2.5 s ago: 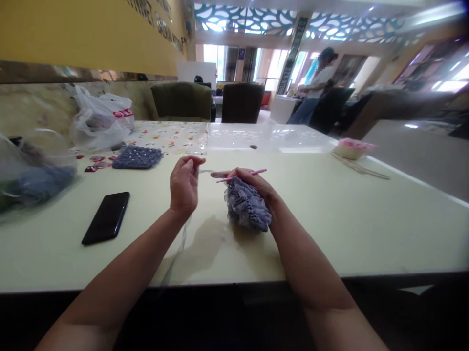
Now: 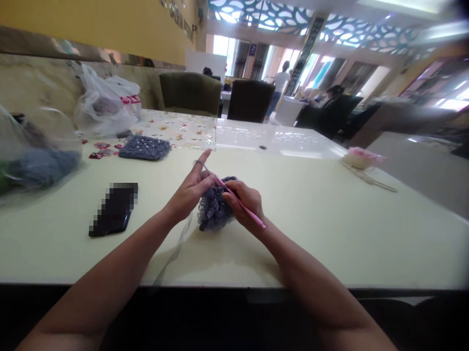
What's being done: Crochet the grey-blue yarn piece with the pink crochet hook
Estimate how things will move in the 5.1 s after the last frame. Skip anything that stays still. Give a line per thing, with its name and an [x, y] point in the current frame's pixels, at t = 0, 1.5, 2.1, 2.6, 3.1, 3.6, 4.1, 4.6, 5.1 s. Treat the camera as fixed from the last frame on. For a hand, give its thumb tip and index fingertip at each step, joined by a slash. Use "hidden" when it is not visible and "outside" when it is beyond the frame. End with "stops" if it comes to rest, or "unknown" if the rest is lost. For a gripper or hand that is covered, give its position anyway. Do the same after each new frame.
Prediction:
grey-blue crochet piece: [216, 207] [209, 216] [198, 214] [203, 215] [201, 218] [209, 215] [220, 208] [214, 209] [212, 203]
pink crochet hook: [240, 202] [229, 219] [241, 214] [244, 209] [252, 204] [240, 205] [247, 199] [253, 199] [236, 212]
grey ribbon yarn strand: [182, 237] [177, 251] [165, 257] [167, 257] [165, 260] [175, 247] [178, 238] [177, 238] [176, 242]
left hand: [215, 175]/[211, 152] [206, 169]/[213, 174] [206, 166]/[212, 172] [209, 197]/[216, 157] [207, 198]/[219, 160] [221, 195]/[219, 156] [218, 190]/[221, 161] [215, 192]/[218, 162] [216, 191]/[215, 164]
right hand: [222, 195]/[221, 188] [214, 206]/[215, 190] [219, 206]/[212, 201] [222, 201]/[217, 197] [228, 200]/[222, 201] [220, 197]/[218, 192] [231, 189]/[224, 188] [231, 193]/[226, 198] [220, 196]/[225, 201]

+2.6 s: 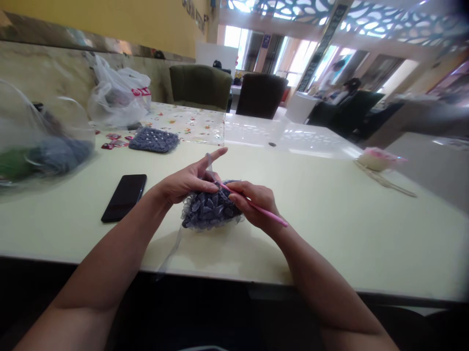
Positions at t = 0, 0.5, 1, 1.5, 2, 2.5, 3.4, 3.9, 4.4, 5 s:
grey-blue crochet piece: [210, 208] [209, 210] [216, 208] [227, 202] [222, 202] [219, 196] [219, 206] [223, 206] [223, 204] [218, 205]
pink crochet hook: [252, 204] [261, 199] [248, 200] [256, 194] [262, 194] [243, 207] [251, 208] [263, 194] [238, 208] [256, 206]
grey ribbon yarn strand: [174, 246] [172, 248] [182, 237] [185, 229] [184, 229] [182, 232] [182, 236] [184, 235] [188, 234] [180, 238]
left hand: [217, 190]/[225, 150] [216, 191]/[228, 154] [230, 189]/[228, 149] [227, 183]/[230, 155] [223, 185]/[227, 156] [223, 184]/[224, 158] [219, 184]/[222, 158] [221, 185]/[224, 154] [228, 184]/[218, 156] [216, 184]/[222, 154]
right hand: [230, 195]/[225, 191] [237, 193]/[230, 194] [228, 191]/[227, 186] [240, 183]/[232, 182] [240, 187]/[234, 192] [228, 190]/[233, 196] [230, 197]/[234, 200] [243, 184]/[248, 196] [226, 189]/[234, 200] [235, 194]/[240, 202]

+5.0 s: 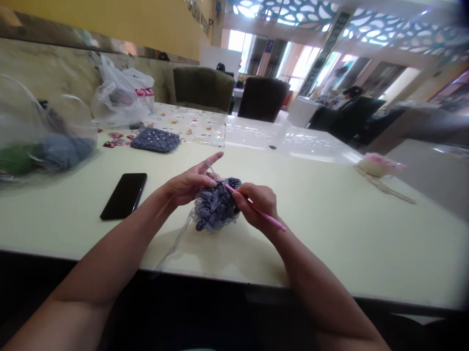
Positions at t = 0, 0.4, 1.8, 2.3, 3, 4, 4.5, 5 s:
grey-blue crochet piece: [217, 206] [221, 207] [215, 206] [220, 207] [226, 207] [226, 206] stops
pink crochet hook: [254, 207] [260, 198] [255, 207] [260, 197] [266, 192] [259, 196] [262, 195] [239, 205]
grey ribbon yarn strand: [179, 237] [180, 235] [176, 240] [180, 238] [185, 235] [186, 233] stops
left hand: [215, 184]/[222, 155] [219, 186]/[229, 159] [215, 185]/[223, 155] [219, 186]/[230, 160] [225, 183]/[232, 160] [228, 184]/[234, 163] [224, 180]/[227, 159] [229, 183]/[217, 152]
right hand: [234, 195]/[239, 202] [240, 187]/[246, 198] [236, 193]/[238, 202] [241, 185]/[245, 198] [247, 179]/[251, 194] [242, 181]/[246, 193] [244, 181]/[249, 194] [228, 187]/[235, 197]

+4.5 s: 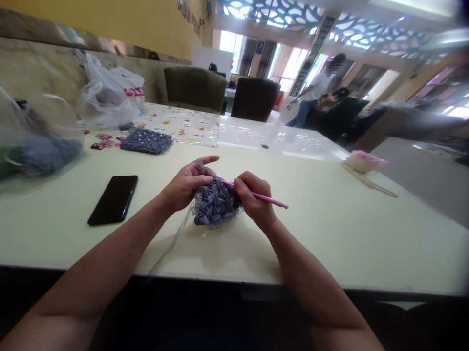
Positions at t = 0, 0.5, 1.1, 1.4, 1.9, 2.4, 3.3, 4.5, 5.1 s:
grey-blue crochet piece: [215, 202] [216, 203] [211, 210] [214, 210] [217, 211] [217, 212] [208, 208] [222, 210] [218, 209]
pink crochet hook: [254, 194] [231, 205] [252, 205] [256, 197] [243, 203] [234, 204] [248, 204] [249, 193] [253, 193]
grey ribbon yarn strand: [176, 234] [180, 234] [172, 240] [172, 241] [177, 239] [180, 238] [167, 248] [176, 234] [176, 236]
left hand: [215, 180]/[219, 159] [220, 183]/[209, 152] [209, 188]/[215, 153] [211, 189]/[219, 156] [221, 191]/[222, 157] [227, 191]/[227, 163] [208, 188]/[226, 173] [218, 179]/[226, 183] [216, 189]/[227, 171]
right hand: [236, 180]/[241, 194] [220, 187]/[228, 197] [230, 193]/[233, 201] [236, 186]/[239, 198] [221, 192]/[228, 196] [219, 189]/[231, 197] [229, 192]/[233, 203] [230, 185]/[227, 185] [233, 186]/[226, 188]

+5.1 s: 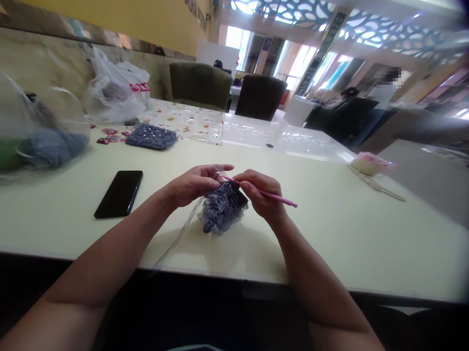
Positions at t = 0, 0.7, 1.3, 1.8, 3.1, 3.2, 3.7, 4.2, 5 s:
grey-blue crochet piece: [224, 207] [218, 201] [216, 206] [229, 211] [211, 202] [211, 202] [228, 211] [250, 189] [284, 184]
pink crochet hook: [259, 191] [237, 203] [256, 198] [251, 197] [251, 202] [256, 200] [247, 193] [271, 178] [305, 176]
grey ribbon yarn strand: [181, 232] [186, 230] [180, 234] [188, 231] [173, 239] [172, 239] [190, 231] [234, 231] [234, 231]
left hand: [222, 186]/[233, 169] [226, 181]/[226, 161] [215, 183]/[228, 165] [229, 188]/[236, 175] [214, 184]/[231, 167] [212, 183]/[230, 168] [238, 188]/[242, 183] [209, 161]/[216, 165] [121, 313]/[130, 321]
right hand: [239, 184]/[232, 185] [225, 186]/[231, 195] [235, 190]/[235, 196] [232, 185]/[236, 190] [234, 189]/[236, 200] [237, 187]/[240, 199] [230, 182]/[229, 178] [260, 165]/[255, 170] [305, 162]/[301, 168]

